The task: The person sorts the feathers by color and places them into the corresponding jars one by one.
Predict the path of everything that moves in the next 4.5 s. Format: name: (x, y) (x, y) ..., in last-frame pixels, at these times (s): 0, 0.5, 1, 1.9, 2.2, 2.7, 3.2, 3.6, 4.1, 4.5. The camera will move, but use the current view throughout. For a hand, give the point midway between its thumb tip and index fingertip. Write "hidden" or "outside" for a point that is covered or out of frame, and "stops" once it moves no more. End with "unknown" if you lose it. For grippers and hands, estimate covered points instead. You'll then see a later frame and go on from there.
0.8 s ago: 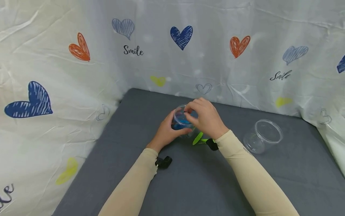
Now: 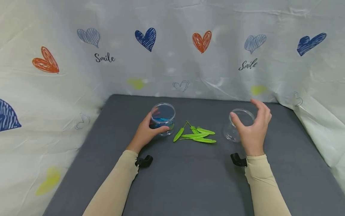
green feather: (205, 131) (205, 131) (205, 131) (205, 131) (205, 131) (205, 126) (206, 115) (218, 110) (232, 116) (234, 119)
left hand: (153, 117) (152, 111) (188, 125) (186, 125) (187, 124) (187, 124) (187, 116) (199, 109) (215, 111) (221, 114)
right hand: (226, 107) (234, 114) (229, 115) (227, 116) (227, 116) (226, 115) (224, 115) stops

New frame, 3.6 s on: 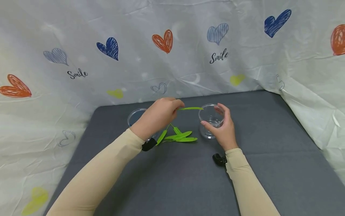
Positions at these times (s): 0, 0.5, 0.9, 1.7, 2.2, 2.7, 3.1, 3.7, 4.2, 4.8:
green feather: (192, 109) (208, 113) (213, 115) (215, 125) stops
green feather: (183, 135) (183, 135) (183, 135) (183, 135) (183, 135) (183, 135) (183, 136) (182, 136) (184, 135) (186, 118)
left hand: (170, 110) (188, 110) (196, 112) (180, 102) (165, 123) (154, 141) (153, 142) (151, 141) (153, 139) (158, 126)

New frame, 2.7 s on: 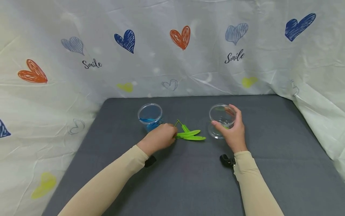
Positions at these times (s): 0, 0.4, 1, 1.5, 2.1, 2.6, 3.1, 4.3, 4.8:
green feather: (191, 133) (191, 134) (191, 134) (192, 133) (196, 116) (209, 107) (222, 112) (223, 123) (223, 123)
left hand: (164, 137) (162, 138) (161, 136) (162, 135) (169, 123) (179, 110) (197, 111) (203, 112) (189, 114)

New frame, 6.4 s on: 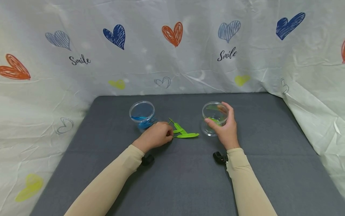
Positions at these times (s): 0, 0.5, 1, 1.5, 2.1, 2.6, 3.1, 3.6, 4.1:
green feather: (188, 136) (188, 138) (191, 134) (195, 116) (207, 109) (209, 110) (213, 117) (215, 119) (216, 121)
left hand: (162, 136) (161, 139) (163, 134) (165, 117) (175, 106) (179, 106) (189, 110) (195, 112) (198, 113)

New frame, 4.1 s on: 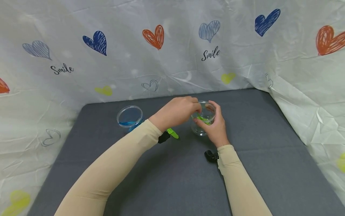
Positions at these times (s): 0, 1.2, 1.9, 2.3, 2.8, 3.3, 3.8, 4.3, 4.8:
green feather: (172, 133) (172, 133) (172, 133) (172, 132) (174, 129) (178, 124) (177, 117) (182, 109) (195, 111)
left hand: (185, 114) (162, 112) (154, 120) (154, 122) (156, 121) (156, 119) (151, 112) (154, 103) (170, 101)

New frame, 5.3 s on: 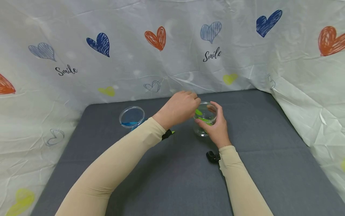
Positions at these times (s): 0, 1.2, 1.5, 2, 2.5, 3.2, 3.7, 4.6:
green feather: (151, 138) (151, 138) (151, 138) (151, 138) (151, 138) (151, 138) (152, 138) (159, 129)
left hand: (183, 107) (187, 111) (180, 109) (158, 118) (154, 123) (153, 127) (153, 128) (162, 116)

